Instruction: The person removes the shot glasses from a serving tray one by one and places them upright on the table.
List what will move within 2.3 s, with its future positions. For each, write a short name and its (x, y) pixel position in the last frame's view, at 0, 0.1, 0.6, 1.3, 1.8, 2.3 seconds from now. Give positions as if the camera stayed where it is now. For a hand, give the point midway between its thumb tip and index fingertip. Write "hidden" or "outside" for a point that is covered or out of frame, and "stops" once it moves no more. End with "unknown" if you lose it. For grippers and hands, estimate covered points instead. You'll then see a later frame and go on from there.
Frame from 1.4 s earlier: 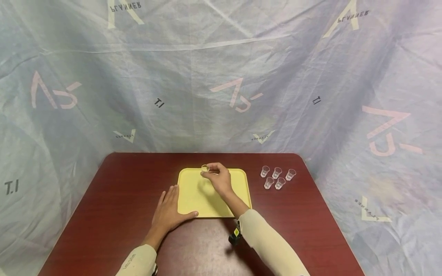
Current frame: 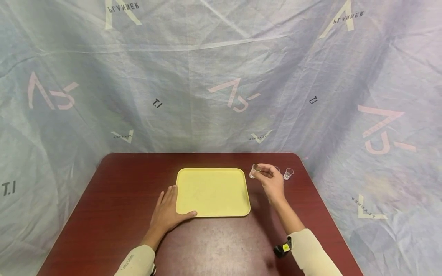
clear shot glass: (255, 171) (258, 172) (269, 177) (289, 176) (294, 183) (292, 185)
right hand: (256, 169) (259, 170) (270, 174) (293, 172) (297, 182) (295, 184)

